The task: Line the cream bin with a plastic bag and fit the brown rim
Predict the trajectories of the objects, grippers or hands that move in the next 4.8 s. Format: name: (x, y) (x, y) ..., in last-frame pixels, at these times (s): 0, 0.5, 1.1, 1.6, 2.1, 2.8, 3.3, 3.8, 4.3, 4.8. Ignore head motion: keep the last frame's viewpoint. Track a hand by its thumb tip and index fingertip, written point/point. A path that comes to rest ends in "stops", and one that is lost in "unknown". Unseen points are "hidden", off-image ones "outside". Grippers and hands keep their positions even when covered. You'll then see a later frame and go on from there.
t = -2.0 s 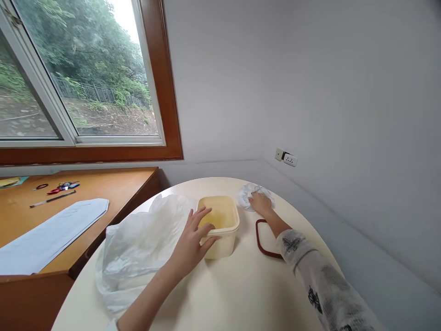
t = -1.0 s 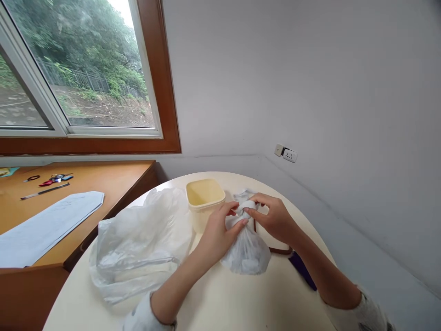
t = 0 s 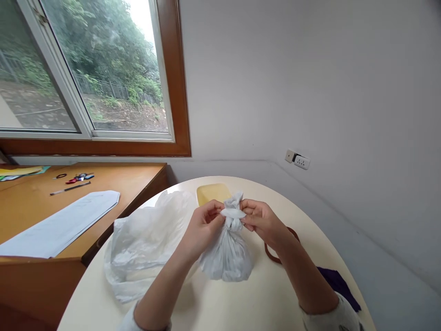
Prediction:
white plastic bag with paper scraps inside: (228, 247) (215, 249) (218, 236) (216, 258) (208, 264) (212, 260) (204, 258) (208, 263) (203, 256) (202, 247)
left hand: (230, 214)/(229, 215) (220, 209)/(218, 212) (219, 206)/(217, 209) (218, 219)/(218, 221) (216, 218)/(216, 223) (213, 214)/(213, 221) (207, 215)/(206, 221) (200, 216)/(205, 209) (193, 209)/(200, 209) (189, 203)/(201, 198)
right hand: (240, 218)/(237, 214) (232, 209)/(226, 211) (231, 208)/(224, 210) (230, 213)/(226, 218) (219, 232)/(214, 240) (222, 216)/(219, 218) (216, 238)/(211, 232) (221, 240)/(222, 243) (228, 250)/(225, 245) (227, 227)/(228, 233)

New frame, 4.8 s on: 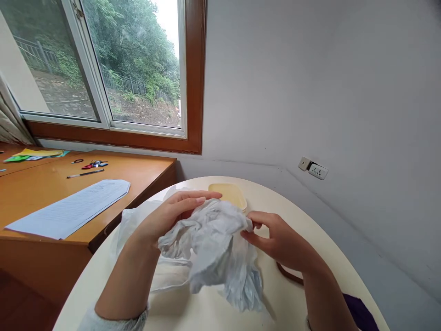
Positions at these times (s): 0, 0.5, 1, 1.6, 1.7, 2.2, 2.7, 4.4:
white plastic bag with paper scraps inside: (219, 252) (220, 244) (226, 244) (235, 242) (235, 241) (231, 237) (225, 238) (215, 242)
left hand: (210, 200)/(219, 197) (197, 196)/(207, 193) (211, 230)/(227, 191) (214, 212)/(212, 220) (208, 202)/(201, 219) (197, 186)/(194, 190) (191, 184)/(196, 195) (180, 176)/(182, 194)
right hand: (246, 232)/(247, 239) (273, 207)/(275, 209) (253, 223)/(251, 204) (283, 200)/(278, 195) (285, 199)/(279, 193) (277, 208)/(272, 200) (278, 211)/(276, 219) (274, 225)/(277, 236)

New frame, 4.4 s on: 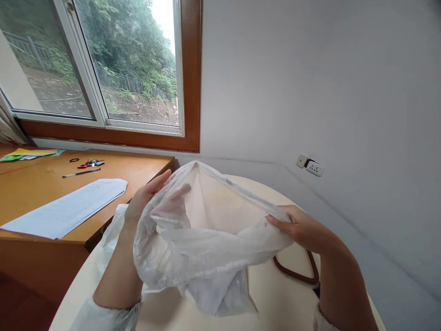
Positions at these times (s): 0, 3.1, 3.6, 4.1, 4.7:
white plastic bag with paper scraps inside: (210, 239) (221, 190) (219, 193) (219, 192) (218, 199)
left hand: (174, 173)/(177, 192) (221, 180)/(219, 178) unknown
right hand: (269, 222)/(272, 232) (235, 183)/(244, 179) (230, 185)/(236, 182) (225, 188)/(230, 185) (227, 193)/(227, 191)

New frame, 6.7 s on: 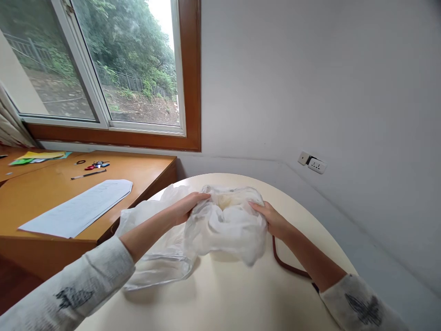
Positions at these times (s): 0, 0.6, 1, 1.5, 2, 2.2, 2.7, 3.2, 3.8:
cream plastic bin: (226, 230) (230, 234) stops
white plastic bag with paper scraps inside: (226, 225) (224, 234) (228, 235) (230, 238) (227, 249) (228, 250) (230, 260) (228, 249) (229, 250)
left hand: (213, 194)/(212, 199) (201, 221)/(199, 217) (209, 229)/(197, 192) (204, 255)/(207, 236) (203, 294)/(208, 290) (201, 303)/(206, 299) (229, 243)/(208, 198) (234, 248)/(223, 219) (224, 259)/(213, 220)
right hand: (251, 201)/(244, 200) (252, 221)/(250, 223) (259, 227)/(274, 201) (254, 259)/(257, 254) (247, 292)/(240, 296) (254, 299)/(246, 304) (238, 253)/(258, 202) (231, 252)/(234, 221) (246, 273)/(238, 246)

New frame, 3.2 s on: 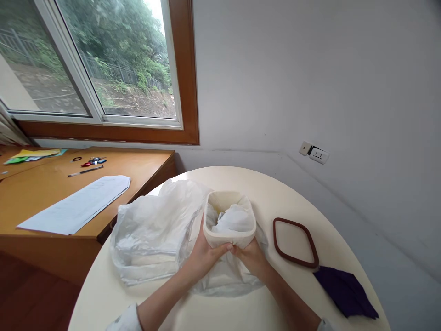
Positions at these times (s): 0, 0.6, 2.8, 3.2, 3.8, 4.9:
cream plastic bin: (229, 228) (229, 231) (235, 235) stops
white plastic bag with paper scraps inside: (227, 244) (228, 244) (233, 252) (232, 253) (236, 254) (236, 251)
brown square rim: (296, 243) (296, 243) hidden hidden hidden (288, 210)
left hand: (233, 243)/(221, 213) (223, 254)/(211, 214) (239, 270)/(219, 256) (235, 270)/(225, 255) (242, 252)/(242, 254) (228, 266)/(220, 221)
right hand: (230, 247)/(233, 215) (246, 266)/(238, 240) unknown

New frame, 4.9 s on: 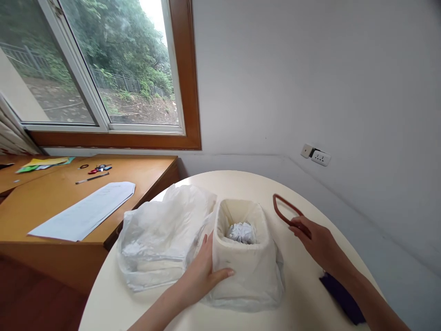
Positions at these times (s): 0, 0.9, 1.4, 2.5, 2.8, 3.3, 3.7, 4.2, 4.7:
cream plastic bin: (240, 241) (239, 240) (240, 240) (240, 240) (243, 238) (263, 200) (263, 188) stops
white plastic bag with paper scraps inside: (240, 256) (239, 258) (239, 258) (239, 258) (238, 256) (254, 217) (256, 200) stops
brown square rim: (291, 213) (239, 221) (241, 221) (241, 223) (245, 221) (267, 186) (266, 175) stops
left hand: (232, 270)/(224, 226) (223, 249)/(228, 222) (224, 244)/(227, 237) (224, 250)/(230, 231) (205, 236)/(207, 220) (211, 251)/(213, 235) (210, 255)/(212, 241) stops
right hand: (292, 227)/(291, 228) (240, 247)/(233, 245) (259, 235)/(251, 217) (265, 235)/(256, 214) (250, 247)/(243, 234) (270, 201)/(268, 197) (270, 187)/(269, 187) (270, 186)/(270, 187) (274, 186)/(271, 178)

